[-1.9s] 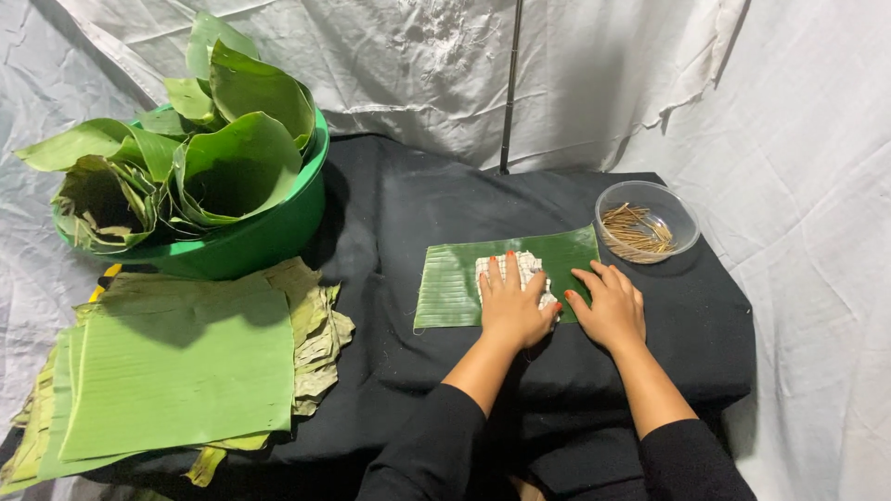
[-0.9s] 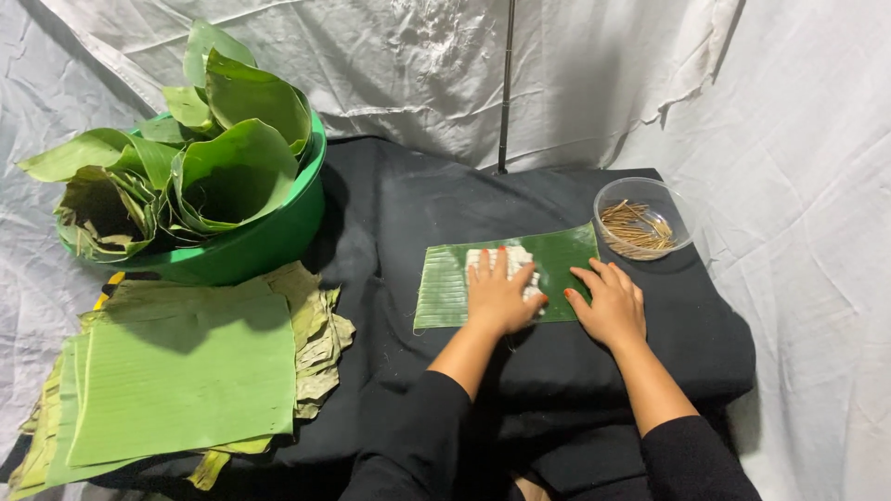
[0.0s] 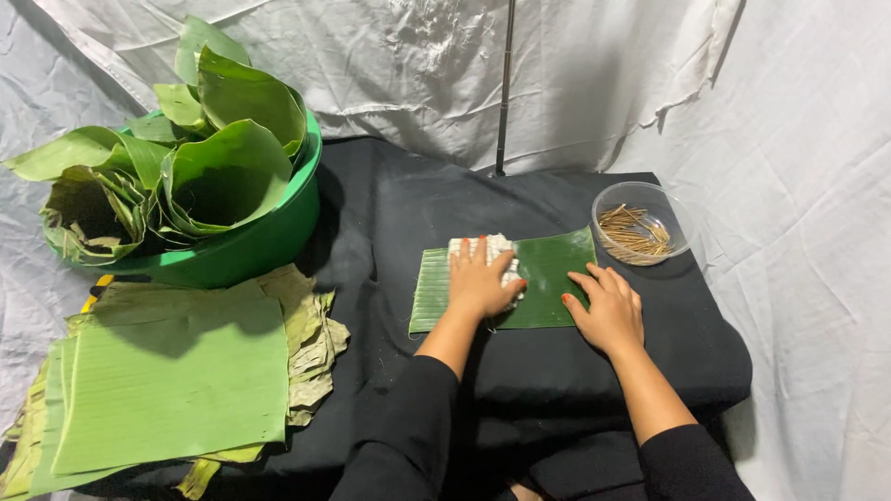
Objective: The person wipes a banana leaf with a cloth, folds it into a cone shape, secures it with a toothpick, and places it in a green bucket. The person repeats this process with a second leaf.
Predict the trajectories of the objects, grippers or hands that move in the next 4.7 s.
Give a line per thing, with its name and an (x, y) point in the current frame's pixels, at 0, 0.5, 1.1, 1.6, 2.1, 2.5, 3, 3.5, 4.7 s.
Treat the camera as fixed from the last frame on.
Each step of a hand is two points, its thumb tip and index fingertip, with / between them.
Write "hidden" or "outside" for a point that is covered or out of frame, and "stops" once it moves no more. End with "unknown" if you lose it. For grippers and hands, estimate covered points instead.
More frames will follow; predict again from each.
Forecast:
white checkered cloth: (484, 266) (468, 271) (453, 294) (479, 293) (473, 298) (432, 295) (384, 281) (386, 286) (450, 296)
left hand: (523, 280)/(510, 254) (512, 283)/(495, 255) (496, 310)/(482, 279) (522, 315)/(508, 283) (516, 316)/(502, 286) (458, 307)/(456, 285) (412, 293)/(408, 272) (439, 307)/(419, 281) (426, 295)/(428, 274)

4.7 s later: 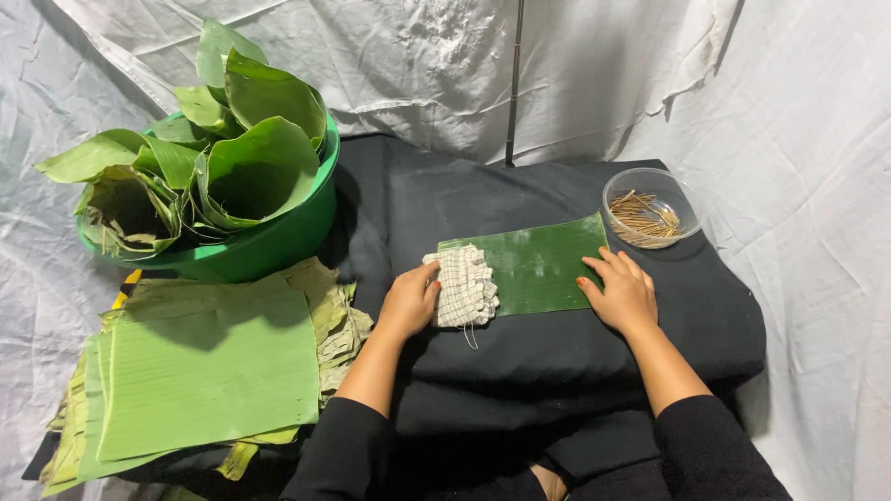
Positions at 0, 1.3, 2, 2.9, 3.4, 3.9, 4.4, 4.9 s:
white checkered cloth: (461, 285) (588, 271) (570, 261) (580, 245) (497, 271) (587, 267) (517, 285) (584, 280)
left hand: (437, 285)/(438, 264) (440, 299)/(437, 273) (441, 301)/(440, 274) (442, 302)/(441, 277) stops
right hand: (581, 280)/(584, 261) (574, 284)/(574, 256) (539, 280)/(542, 252) (553, 252)/(554, 233) (472, 292)/(466, 266) (555, 276)/(559, 252) (493, 307)/(488, 279) (550, 290)/(553, 265)

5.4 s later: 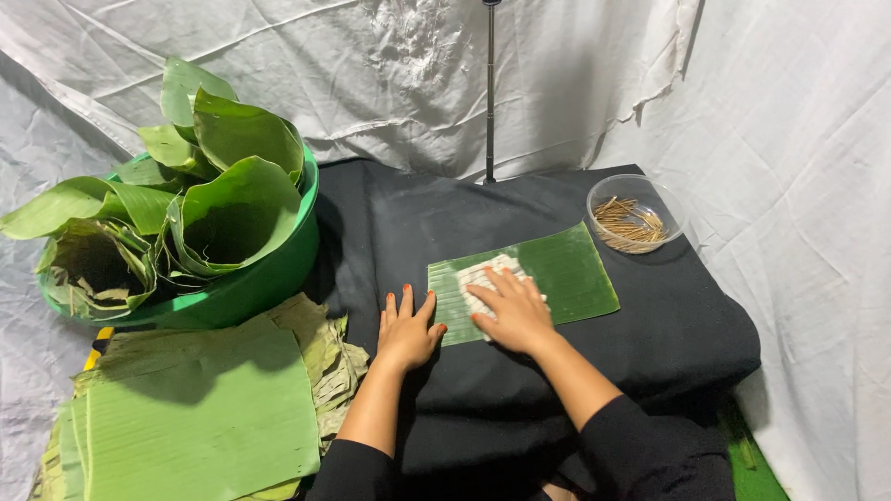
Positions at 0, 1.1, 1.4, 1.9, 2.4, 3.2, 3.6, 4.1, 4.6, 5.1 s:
white checkered cloth: (498, 291) (567, 256) (504, 280) (577, 276) (527, 298) (672, 289) (674, 288) (678, 295) stops
dark green banana leaf piece: (522, 283) (522, 283) (522, 283) (522, 283) (522, 283) (522, 283) (521, 281) (518, 280) (516, 284) (506, 297)
left hand: (441, 325)/(430, 295) (442, 324)/(430, 296) (443, 325)/(431, 295) (443, 323)/(430, 295) (443, 322)/(430, 294) (460, 345)/(429, 293) (443, 344)/(442, 312) (430, 316)/(435, 317) (410, 306)/(424, 303) (392, 265)/(379, 248)
right hand: (473, 315)/(466, 288) (538, 267)/(537, 244) (475, 301)/(471, 277) (550, 292)/(548, 267) (501, 324)/(492, 296) (646, 305)/(641, 277) (639, 301)/(628, 276) (609, 312)/(601, 284) (620, 295)/(606, 287) (598, 250)/(596, 250)

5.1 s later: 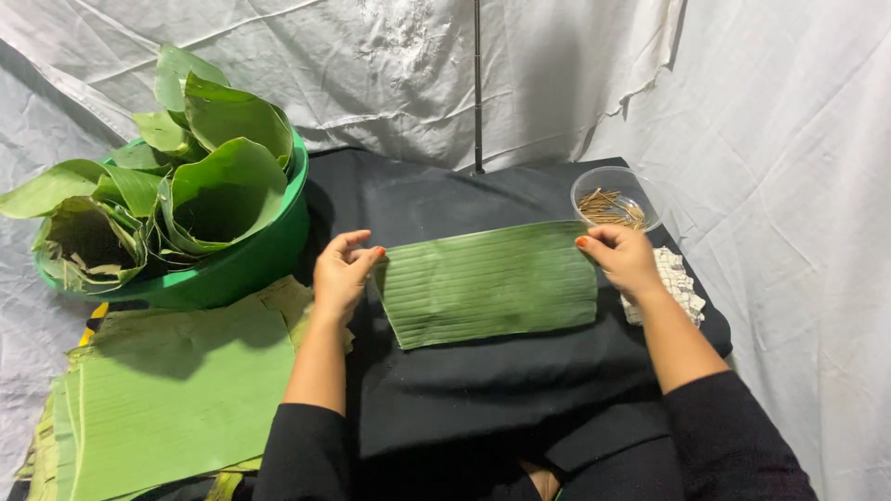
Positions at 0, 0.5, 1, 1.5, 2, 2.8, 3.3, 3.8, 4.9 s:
dark green banana leaf piece: (490, 284) (490, 292) (489, 288) (495, 294) (487, 290) (484, 286) (473, 270) (486, 258) (490, 276)
left hand: (380, 252)/(369, 235) (406, 288)/(390, 262) (401, 283)/(386, 257) (406, 283)/(400, 266) (391, 264)/(392, 263) (410, 290)/(384, 247) (410, 273)/(398, 254) (418, 256)/(431, 241) (474, 314)/(476, 304)
right hand: (582, 241)/(580, 240) (559, 256)/(563, 240) (563, 262)/(569, 235) (567, 257)/(570, 233) (593, 226)/(573, 241) (545, 249)/(554, 241) (508, 280)/(506, 254) (486, 291)/(502, 275) (514, 239)/(505, 208)

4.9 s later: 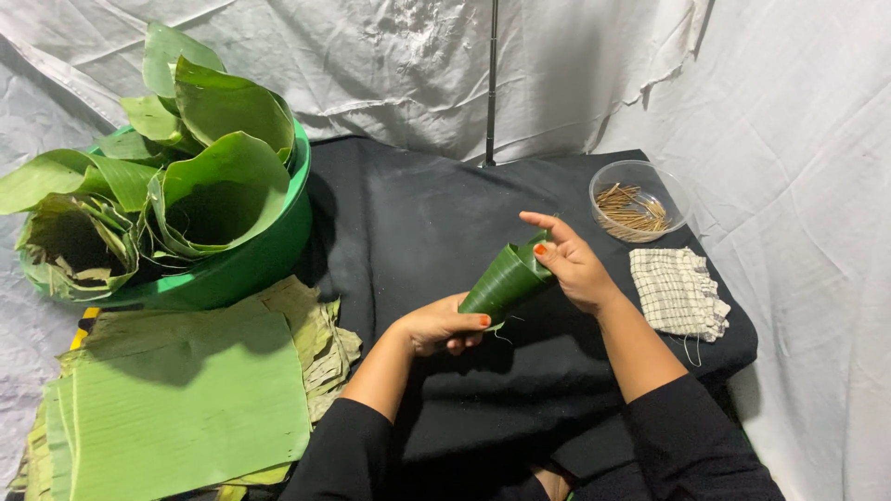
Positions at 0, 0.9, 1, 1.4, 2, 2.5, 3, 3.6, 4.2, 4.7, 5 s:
dark green banana leaf piece: (505, 283) (508, 281) (508, 278) (503, 269) (505, 261) (491, 245) (487, 237) (554, 178) (568, 173) (559, 175) (552, 173)
left hand: (488, 323)/(489, 311) (489, 341)/(495, 306) (488, 335)/(492, 306) (489, 298)/(488, 273) (458, 273)/(483, 273) (463, 273)/(478, 259) (475, 280)/(479, 264) (549, 224)/(552, 212) (560, 208)/(560, 197) (556, 207)/(556, 200) (549, 212)/(546, 203)
right hand: (533, 246)/(523, 212) (536, 251)/(536, 212) (538, 243)/(536, 207) (516, 267)/(521, 224) (491, 299)/(494, 289) (480, 279)/(490, 275) (489, 276)/(525, 245) (608, 226)/(606, 215) (623, 222)/(620, 224) (622, 236)/(625, 235) (624, 216)/(623, 213)

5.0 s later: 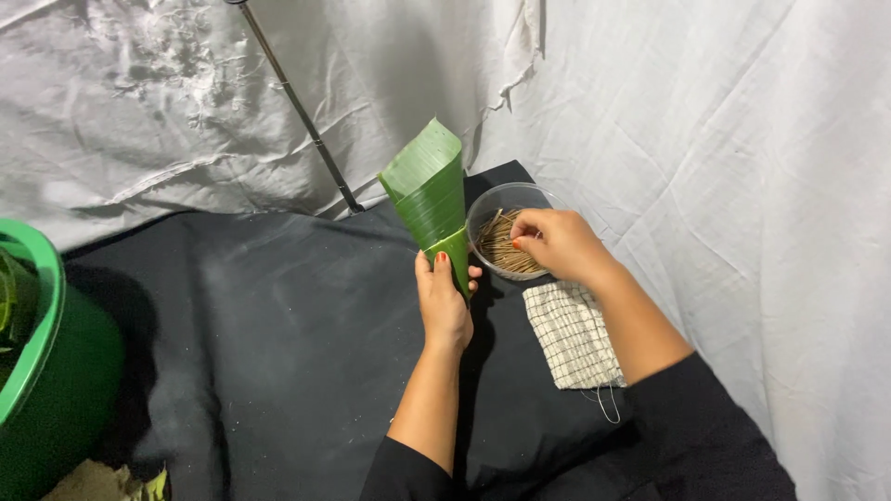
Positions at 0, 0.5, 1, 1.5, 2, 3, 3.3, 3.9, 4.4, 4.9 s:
dark green banana leaf piece: (433, 205) (455, 198) (476, 190) (480, 188) (480, 194) (497, 204) (493, 205) (491, 198) (533, 201) (570, 209)
wooden toothpick: (512, 244) (477, 248) (481, 249) (480, 252) (477, 248) (485, 254) (479, 256) (488, 250) hidden hidden
left hand: (439, 254)/(435, 239) (458, 255)/(451, 230) (472, 258)/(447, 222) (475, 258)/(453, 223) (470, 258)/(449, 222) (476, 263)/(473, 230) (476, 262)/(479, 234) (480, 258)/(464, 218) (546, 294)/(496, 218) (499, 264)/(513, 260)
right hand: (522, 247)/(520, 242) (491, 248)/(484, 247) (497, 248)/(487, 248) (493, 249)/(485, 250) (493, 248)/(485, 251) (493, 252)/(493, 254) (493, 249)/(490, 256) (495, 250)/(515, 240) (574, 213)/(573, 167) (650, 195)/(580, 162)

